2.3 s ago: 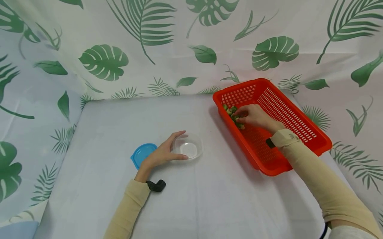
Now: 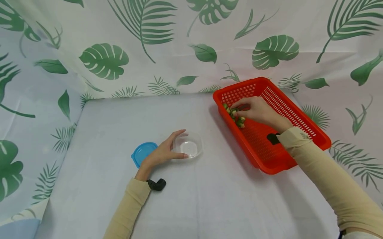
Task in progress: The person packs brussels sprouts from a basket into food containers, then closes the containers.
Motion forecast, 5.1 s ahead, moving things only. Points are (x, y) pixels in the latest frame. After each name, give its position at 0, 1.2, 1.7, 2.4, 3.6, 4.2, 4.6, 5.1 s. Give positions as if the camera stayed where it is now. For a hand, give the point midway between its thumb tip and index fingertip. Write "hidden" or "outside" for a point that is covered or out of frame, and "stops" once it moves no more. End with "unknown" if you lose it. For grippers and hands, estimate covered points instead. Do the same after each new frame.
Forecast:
small green brussels sprout: (235, 114) (218, 115) (209, 117) (199, 122) (189, 131) (185, 137) (184, 140) (182, 143)
right hand: (239, 112) (224, 115) (214, 119) (204, 123) (194, 132) (191, 138) (189, 140) (188, 143)

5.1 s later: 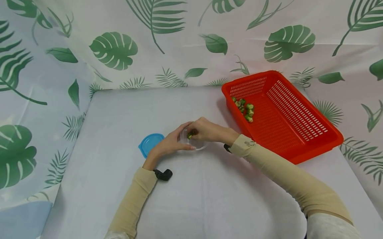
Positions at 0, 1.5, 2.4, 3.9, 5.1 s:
right hand: (196, 136) (194, 137) (211, 122) (220, 117) (238, 107)

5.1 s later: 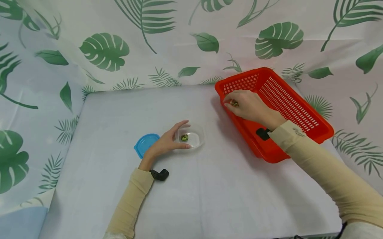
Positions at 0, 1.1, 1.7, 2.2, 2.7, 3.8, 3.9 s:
right hand: (231, 105) (243, 106) (243, 111) (245, 114) (245, 115) (247, 107) (247, 107)

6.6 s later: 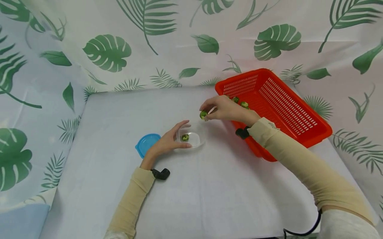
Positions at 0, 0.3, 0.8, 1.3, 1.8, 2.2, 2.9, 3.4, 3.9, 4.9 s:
bright green brussels sprout: (203, 115) (200, 120) (196, 126) (192, 134) (187, 140) stops
right hand: (209, 115) (205, 120) (202, 127) (197, 136) (194, 141) (193, 142) (193, 139) (197, 131) (206, 126) (217, 118)

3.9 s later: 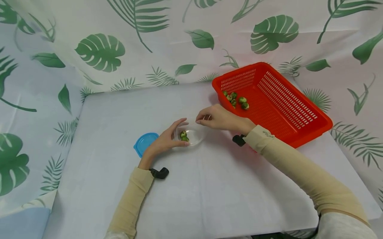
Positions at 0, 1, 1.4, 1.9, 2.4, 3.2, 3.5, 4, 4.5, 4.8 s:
right hand: (204, 124) (214, 116) (218, 110) (225, 100) (227, 95) (229, 90) (232, 86) (239, 84) (240, 90) (243, 94)

